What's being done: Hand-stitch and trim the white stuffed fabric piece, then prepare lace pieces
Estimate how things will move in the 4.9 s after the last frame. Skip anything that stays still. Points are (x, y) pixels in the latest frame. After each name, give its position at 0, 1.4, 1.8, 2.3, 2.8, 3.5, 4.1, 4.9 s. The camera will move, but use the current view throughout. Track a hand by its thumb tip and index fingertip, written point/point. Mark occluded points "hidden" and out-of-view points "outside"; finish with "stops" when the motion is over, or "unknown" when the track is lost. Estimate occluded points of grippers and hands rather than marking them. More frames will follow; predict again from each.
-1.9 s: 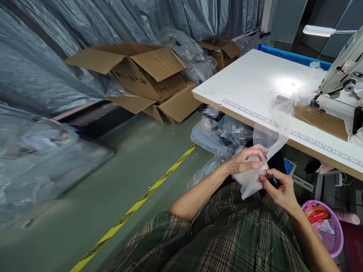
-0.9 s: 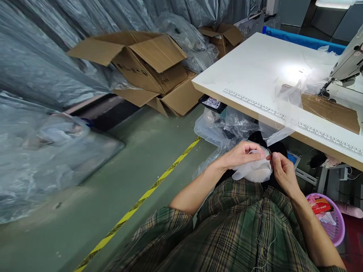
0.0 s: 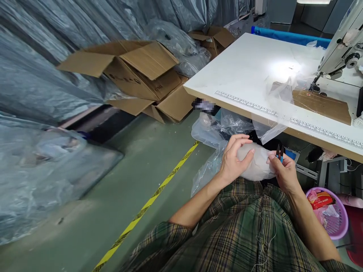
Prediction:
white stuffed fabric bundle: (256, 164) (254, 167) (255, 168) (255, 169) (255, 169) (253, 162) (255, 165) (252, 170)
blue thread snips: (280, 154) (273, 161) (267, 162) (267, 162) (273, 159) (279, 167) (286, 159) (275, 171)
chain of sheer white fabric pieces: (276, 110) (276, 110) (276, 110) (276, 110) (276, 110) (276, 110) (265, 114) (266, 117)
left hand: (257, 150)/(253, 145) (267, 163)/(263, 164) (266, 164)/(263, 165) (266, 164)/(263, 165) (267, 166)/(263, 165) (254, 155)/(252, 144) (253, 148)/(253, 152) (260, 160)/(251, 161)
right hand: (269, 153)/(266, 156) (276, 160)/(270, 172) (269, 162)/(266, 169) (267, 160)/(272, 176) (276, 156)/(269, 169) (268, 163)/(271, 167) (274, 155)/(270, 154) (263, 169)/(261, 177)

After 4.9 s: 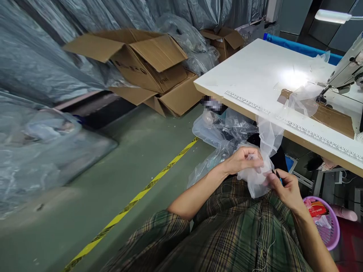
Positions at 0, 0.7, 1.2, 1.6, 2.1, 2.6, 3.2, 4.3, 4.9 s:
blue thread snips: (278, 177) (282, 156) (263, 161) (264, 158) (270, 166) (277, 166) (280, 166) (281, 165) (277, 169)
chain of sheer white fabric pieces: (277, 123) (289, 107) stops
left hand: (266, 164)/(255, 165) (265, 163)/(263, 161) (258, 159)/(258, 161) (261, 160)/(259, 163) (261, 154)/(257, 157) (263, 157)/(261, 166) (266, 170)/(265, 167) (271, 167)/(270, 166) (271, 167)/(268, 170)
right hand: (267, 174)/(263, 182) (288, 147)/(271, 153) (265, 158)/(264, 175) (266, 156)/(262, 169) (273, 158)/(260, 166) (266, 165)/(264, 167) (266, 164)/(266, 166) (272, 163)/(268, 174) (280, 168)/(271, 180)

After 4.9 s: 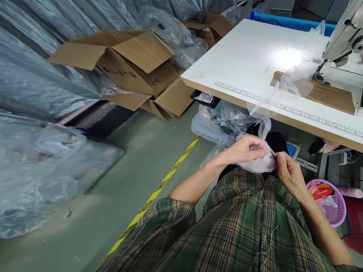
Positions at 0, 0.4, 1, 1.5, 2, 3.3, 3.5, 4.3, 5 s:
white stuffed fabric bundle: (259, 162) (259, 164) (257, 161) (255, 162) (253, 160) (256, 154) (254, 154) (257, 153) (250, 159)
blue thread snips: (275, 155) (272, 154) (271, 154) (269, 153) (275, 164) (280, 156) (278, 158) (276, 136) (271, 162)
chain of sheer white fabric pieces: (284, 88) (284, 88) (284, 88) (284, 88) (284, 88) (284, 88) (284, 88) (284, 86) (291, 83)
left hand: (268, 154)/(265, 157) (268, 155)/(266, 158) (266, 155)/(265, 156) (265, 156)/(263, 158) (263, 168)/(264, 158) (243, 156)/(253, 158) (241, 163)/(250, 156) (260, 161)/(259, 147) (259, 150)/(255, 149)
right hand: (277, 153)/(270, 166) (273, 154)/(271, 161) (273, 153)/(271, 165) (268, 153)/(269, 163) (261, 165)/(264, 166) (271, 151)/(272, 157) (268, 153)/(275, 158) (265, 131)/(267, 136) (258, 159)/(260, 163)

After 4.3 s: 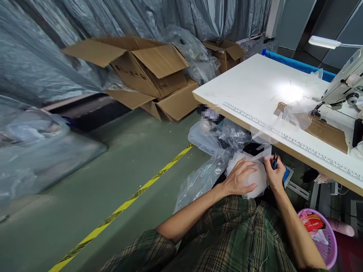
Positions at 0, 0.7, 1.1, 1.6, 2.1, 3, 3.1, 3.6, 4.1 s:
white stuffed fabric bundle: (254, 177) (247, 186) (246, 184) (246, 184) (249, 181) (252, 186) stops
blue thread snips: (275, 162) (268, 192) (259, 172) (257, 171) (271, 177) (274, 174) (277, 176) (280, 182) (284, 183)
chain of sheer white fabric pieces: (287, 119) (295, 119) stops
left hand: (255, 185)/(256, 170) (259, 179)/(253, 175) (257, 175)/(255, 175) (258, 175)/(255, 177) (252, 162)/(250, 161) (264, 176)/(263, 177) (263, 176)/(262, 175) (256, 179)/(254, 181) (261, 167)/(259, 167)
right hand: (265, 156)/(266, 160) (256, 187)/(257, 191) (261, 169)/(260, 184) (258, 171)/(256, 184) (260, 178)/(259, 175) (265, 177)/(262, 183) (268, 175)/(265, 183) (283, 174)/(279, 175) (271, 176)/(272, 171)

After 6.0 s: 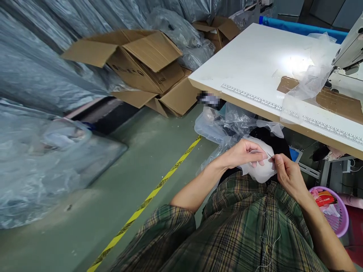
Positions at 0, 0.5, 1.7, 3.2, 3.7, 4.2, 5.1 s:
white stuffed fabric bundle: (260, 165) (259, 166) (259, 161) (254, 161) (252, 169) stops
blue thread snips: (272, 157) (279, 155) (283, 176) (276, 162) (271, 160) (263, 152) (262, 153)
chain of sheer white fabric pieces: (303, 89) (303, 89) (303, 89) (303, 89) (288, 110) (289, 106) (289, 106)
left hand: (270, 158)/(265, 161) (268, 156)/(267, 155) (267, 177)/(263, 168) (261, 146)/(264, 138) (263, 159)/(258, 154) (260, 158)/(258, 158) (263, 158)/(260, 160)
right hand: (274, 155)/(270, 167) (273, 155)/(269, 164) (267, 175)/(266, 176) (261, 156)/(257, 158) (273, 154)/(266, 169) (262, 150)/(261, 162) (262, 151)/(265, 164)

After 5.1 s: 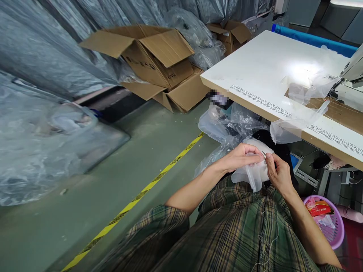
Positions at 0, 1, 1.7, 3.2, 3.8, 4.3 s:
white stuffed fabric bundle: (254, 169) (260, 164) (254, 157) (257, 163) (257, 169) (258, 165)
blue thread snips: (265, 155) (301, 166) (271, 165) (264, 162) (278, 167) (286, 149)
chain of sheer white fabric pieces: (298, 112) (293, 118) (301, 96) stops
left hand: (266, 160)/(262, 162) (273, 147)/(264, 147) (255, 194)/(253, 197) (260, 161)/(257, 162) (268, 158)/(268, 154) (269, 139)/(271, 133)
right hand: (266, 153)/(266, 167) (294, 159)/(292, 164) (256, 163)/(258, 170) (267, 158)/(262, 171) (268, 164)/(270, 169) (277, 143)/(276, 145)

